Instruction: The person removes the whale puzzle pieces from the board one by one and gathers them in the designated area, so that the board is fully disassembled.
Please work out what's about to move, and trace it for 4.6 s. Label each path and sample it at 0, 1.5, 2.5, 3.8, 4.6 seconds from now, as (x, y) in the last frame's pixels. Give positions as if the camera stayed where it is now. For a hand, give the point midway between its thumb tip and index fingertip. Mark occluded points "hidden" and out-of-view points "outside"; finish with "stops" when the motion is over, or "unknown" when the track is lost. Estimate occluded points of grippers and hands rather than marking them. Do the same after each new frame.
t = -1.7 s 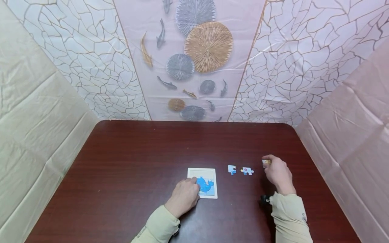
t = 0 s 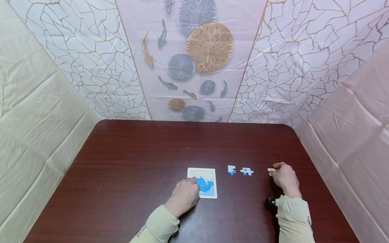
right hand: (275, 168) (221, 165) (199, 176) (201, 179) (201, 179)

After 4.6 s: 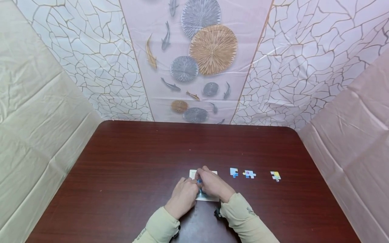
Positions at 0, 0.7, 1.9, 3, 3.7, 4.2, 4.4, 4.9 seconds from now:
left hand: (198, 193) (199, 185) (199, 182) (202, 199) stops

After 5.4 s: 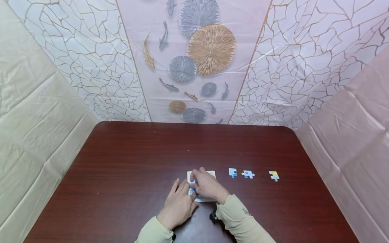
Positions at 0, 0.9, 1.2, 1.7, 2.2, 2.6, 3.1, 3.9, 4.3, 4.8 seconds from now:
blue and white whale-tail puzzle piece: (194, 184) (194, 183) (195, 184) (199, 180) (227, 179) (238, 185) (234, 192) stops
right hand: (196, 182) (196, 182) (196, 183) (203, 180) (230, 176) (241, 182) (234, 188) (233, 185) stops

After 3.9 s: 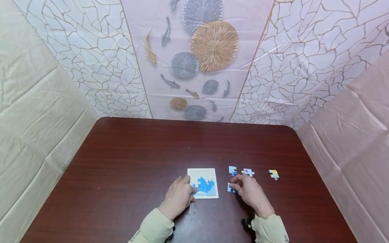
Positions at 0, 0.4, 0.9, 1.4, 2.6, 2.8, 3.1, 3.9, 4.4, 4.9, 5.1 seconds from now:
right hand: (234, 183) (235, 184) (235, 182) (220, 177) (202, 180) stops

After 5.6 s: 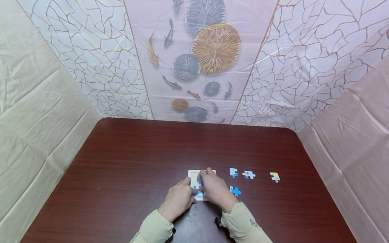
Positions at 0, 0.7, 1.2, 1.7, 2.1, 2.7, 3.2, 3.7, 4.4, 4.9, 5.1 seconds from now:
solid blue puzzle piece: (201, 183) (203, 183) (211, 180) (243, 182) (252, 190) (252, 192) stops
right hand: (204, 183) (205, 184) (211, 180) (243, 180) (252, 187) (254, 190) (253, 189) (253, 187) (223, 177) (214, 178) (213, 178)

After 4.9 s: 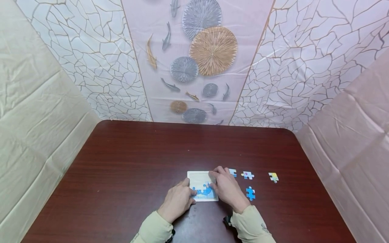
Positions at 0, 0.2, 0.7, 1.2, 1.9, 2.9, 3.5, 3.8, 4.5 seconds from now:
right hand: (213, 179) (212, 178) (213, 180) (214, 184) (214, 185) (215, 185) (214, 186) stops

